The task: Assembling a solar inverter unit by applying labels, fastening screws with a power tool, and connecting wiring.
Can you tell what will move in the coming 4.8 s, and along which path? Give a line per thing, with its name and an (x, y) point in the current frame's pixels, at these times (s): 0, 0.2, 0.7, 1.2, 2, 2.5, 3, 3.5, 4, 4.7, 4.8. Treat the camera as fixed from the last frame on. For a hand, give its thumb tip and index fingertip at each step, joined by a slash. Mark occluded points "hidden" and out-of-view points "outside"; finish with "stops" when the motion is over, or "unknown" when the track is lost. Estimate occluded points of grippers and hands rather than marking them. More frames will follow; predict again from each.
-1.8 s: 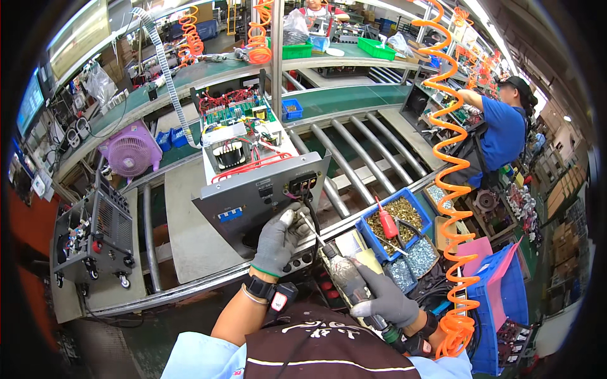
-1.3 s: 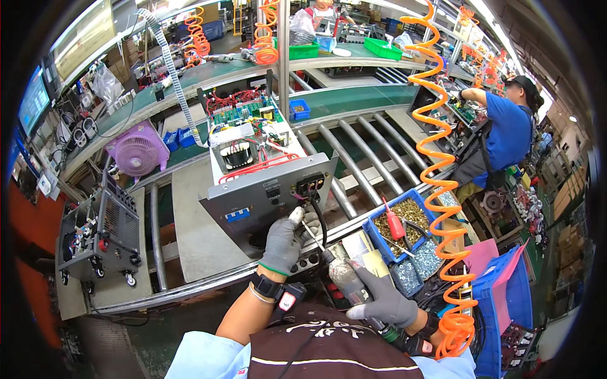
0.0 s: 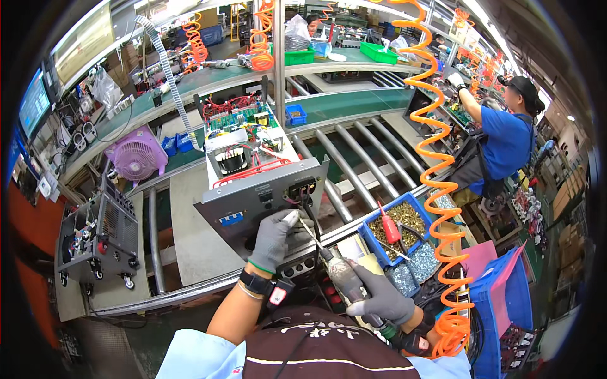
pneumatic screwdriver: (347, 281) (347, 283) (352, 274) (348, 272) (339, 269) (306, 258) (396, 313) (423, 289) hidden hidden hidden
open solar inverter unit: (251, 172) (251, 172) (251, 172) (251, 172) (251, 172) (251, 172) (251, 172) (251, 172) (251, 177) (202, 170) (194, 173)
left hand: (291, 211)/(300, 211) (300, 217)/(302, 227) (299, 203)/(299, 207) (300, 207)/(296, 207) (302, 204)/(296, 209) (280, 193)/(277, 206) (275, 214)/(277, 214) (184, 216)/(183, 209) (189, 190)/(199, 191) (125, 175)/(134, 178) (116, 177)/(121, 177)
right hand: (349, 310)/(350, 260) (349, 315)/(349, 266) (353, 302)/(350, 253) (346, 301)/(346, 251) (332, 292)/(337, 246) (326, 296)/(318, 255) (396, 297)/(417, 264) (429, 283)/(442, 272) (346, 206)/(349, 181) (222, 240)/(221, 229) (228, 197)/(223, 185)

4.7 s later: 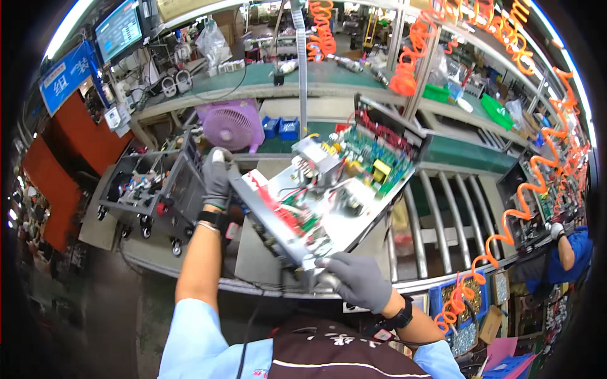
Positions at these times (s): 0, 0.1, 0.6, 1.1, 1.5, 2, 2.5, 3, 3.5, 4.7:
open solar inverter unit: (327, 194) (316, 195) (311, 191) (301, 185) (313, 193) (322, 190) (358, 185) stops
red wires: (273, 205) (273, 205) (273, 205) (273, 205) (273, 205) (273, 205) (273, 205) (283, 148) (265, 134) hidden
left hand: (217, 153)/(228, 159) (204, 149)/(210, 151) (235, 223)/(215, 200) (191, 176)/(196, 169) (218, 160)/(216, 152) (240, 134)/(242, 130) (249, 136)/(250, 143) (265, 141)/(266, 154) (230, 146)/(237, 152) (273, 136)/(281, 134)
right hand: (323, 277)/(325, 264) (344, 233)/(344, 219) (411, 172)/(407, 165) (404, 208)/(406, 187) (409, 207)/(418, 180) (411, 212)/(416, 195) (384, 248)/(382, 233) (262, 192)/(273, 177) (258, 176)/(263, 169) (273, 171)/(272, 166)

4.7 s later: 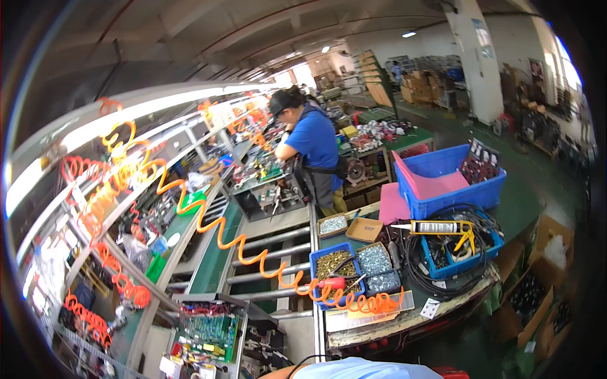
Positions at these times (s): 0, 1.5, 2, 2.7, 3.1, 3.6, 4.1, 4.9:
left hand: outside outside outside outside outside outside outside (323, 321)/(321, 315)
right hand: outside outside outside outside outside outside outside (378, 300)/(376, 304)

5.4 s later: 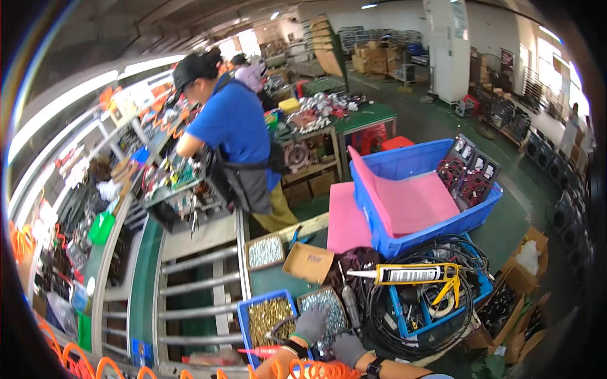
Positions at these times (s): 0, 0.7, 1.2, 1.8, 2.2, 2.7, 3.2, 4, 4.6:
left hand: (326, 324)/(326, 306) (325, 323)/(327, 320) (313, 313)/(316, 309) (326, 322)/(325, 317) (325, 315)/(324, 314) (266, 337)/(271, 341) outside unknown
right hand: (335, 351)/(338, 349) (336, 346)/(333, 344) (344, 331)/(341, 330) (349, 335)/(345, 335) (350, 343)/(348, 340) (346, 347)/(342, 345) outside unknown

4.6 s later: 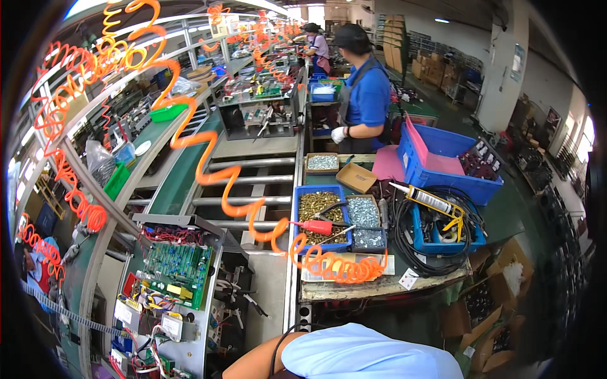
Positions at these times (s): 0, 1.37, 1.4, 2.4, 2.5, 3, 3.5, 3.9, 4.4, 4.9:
left hand: outside outside outside outside outside outside outside outside outside (225, 370)/(233, 378)
right hand: outside outside outside outside outside outside outside outside outside (345, 231)/(347, 229)

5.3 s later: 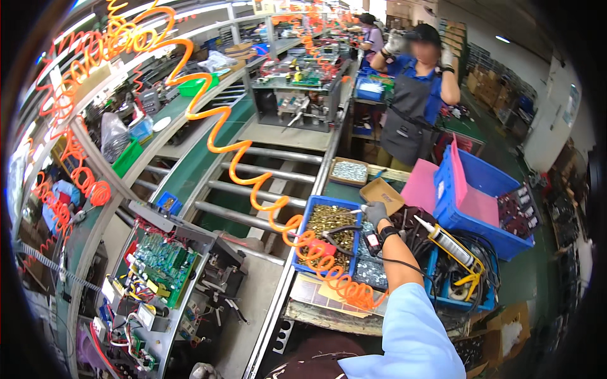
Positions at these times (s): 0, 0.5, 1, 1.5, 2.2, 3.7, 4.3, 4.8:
slim metal socket bit: (358, 211) (345, 211) stops
left hand: (199, 369)/(207, 374) (195, 376)/(203, 377) outside (205, 364)/(211, 371) (221, 356)/(227, 358) outside outside outside
right hand: (359, 205)/(361, 208) (238, 351)/(227, 341) (201, 374)/(190, 362) (389, 228)/(391, 210) (367, 208)/(368, 203) (145, 377)/(142, 372) (142, 378)/(138, 372) (137, 373)/(138, 369)

